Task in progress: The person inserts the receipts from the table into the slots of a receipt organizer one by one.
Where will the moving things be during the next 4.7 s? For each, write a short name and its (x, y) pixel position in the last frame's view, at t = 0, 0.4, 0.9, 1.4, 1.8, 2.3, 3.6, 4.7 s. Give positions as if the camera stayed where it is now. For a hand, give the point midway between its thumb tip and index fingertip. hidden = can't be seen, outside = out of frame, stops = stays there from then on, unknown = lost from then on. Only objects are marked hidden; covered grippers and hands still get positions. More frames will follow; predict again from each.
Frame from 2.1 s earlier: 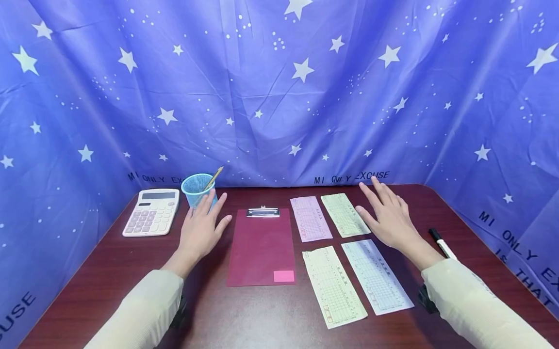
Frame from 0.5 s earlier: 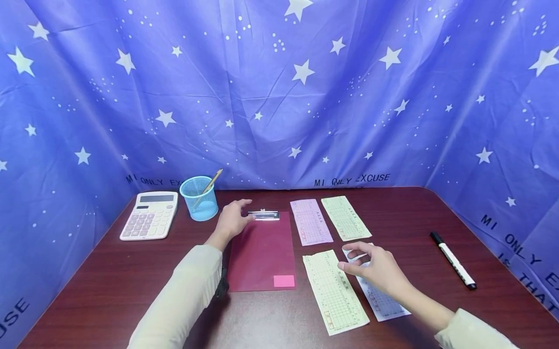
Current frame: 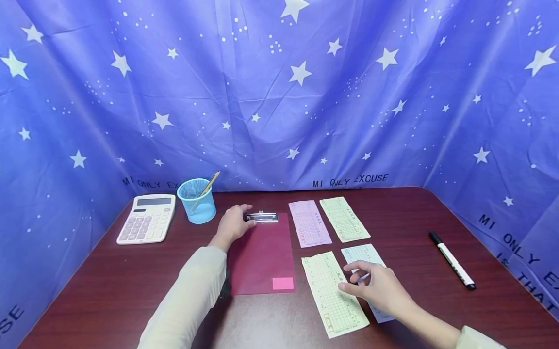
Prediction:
pale yellow receipt: (333, 293) (333, 293) (333, 293) (333, 293) (333, 293) (332, 294) (325, 292) (331, 279)
right hand: (345, 280) (344, 288) (347, 292) (349, 298) (352, 302) (352, 304) (348, 300) (352, 283)

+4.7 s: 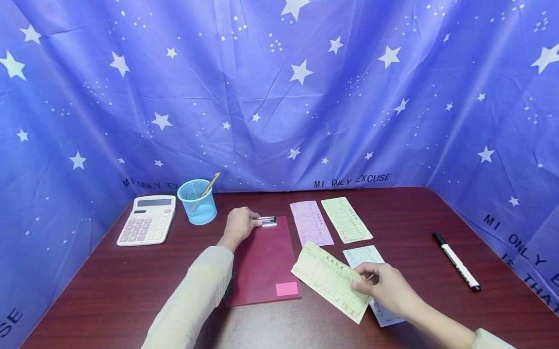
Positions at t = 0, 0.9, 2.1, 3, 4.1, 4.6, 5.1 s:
pale yellow receipt: (333, 281) (329, 261) (291, 249) (269, 254) (265, 248) (264, 241) (263, 237)
right hand: (355, 286) (359, 259) (311, 236) (288, 240) (284, 238) (282, 234) (282, 232)

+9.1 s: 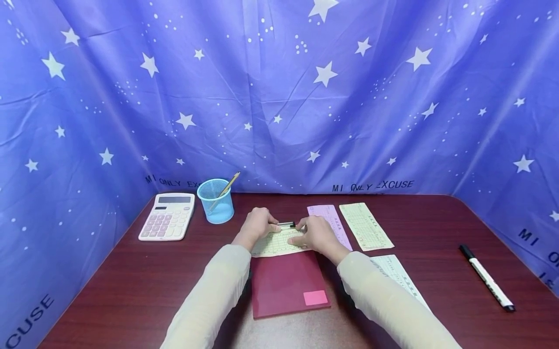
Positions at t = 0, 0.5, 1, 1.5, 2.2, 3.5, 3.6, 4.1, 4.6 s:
bluish white receipt: (400, 277) (400, 277) (400, 277) (400, 277) (400, 277) (400, 277) (400, 277) (400, 277) (412, 301)
right hand: (296, 237) (296, 237) (296, 237) (297, 236) (300, 235) (396, 257) (401, 263) (422, 286) (432, 307)

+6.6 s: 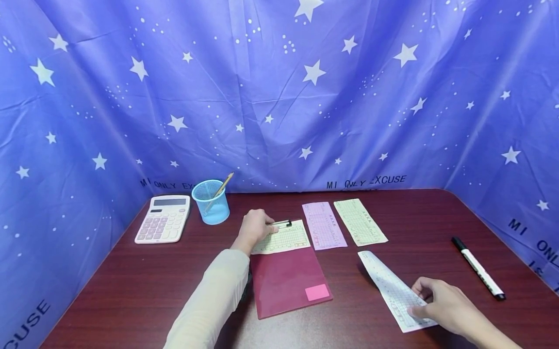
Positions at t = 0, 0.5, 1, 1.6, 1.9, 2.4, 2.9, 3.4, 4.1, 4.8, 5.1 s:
bluish white receipt: (395, 290) (387, 289) (387, 291) (386, 293) (385, 294) (374, 290) (377, 285) (361, 259) (296, 250) (280, 249) (278, 250)
right hand: (416, 306) (411, 296) unknown

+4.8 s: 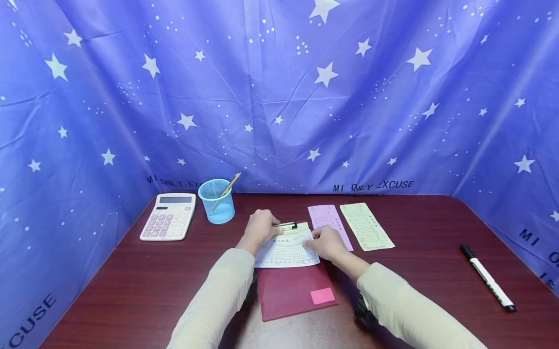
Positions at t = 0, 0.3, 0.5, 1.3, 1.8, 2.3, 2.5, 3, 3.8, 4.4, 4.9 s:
bluish white receipt: (286, 251) (284, 252) (283, 251) (282, 246) (282, 243) stops
right hand: (315, 246) (311, 246) (309, 246) (304, 244) (303, 240) (304, 238) stops

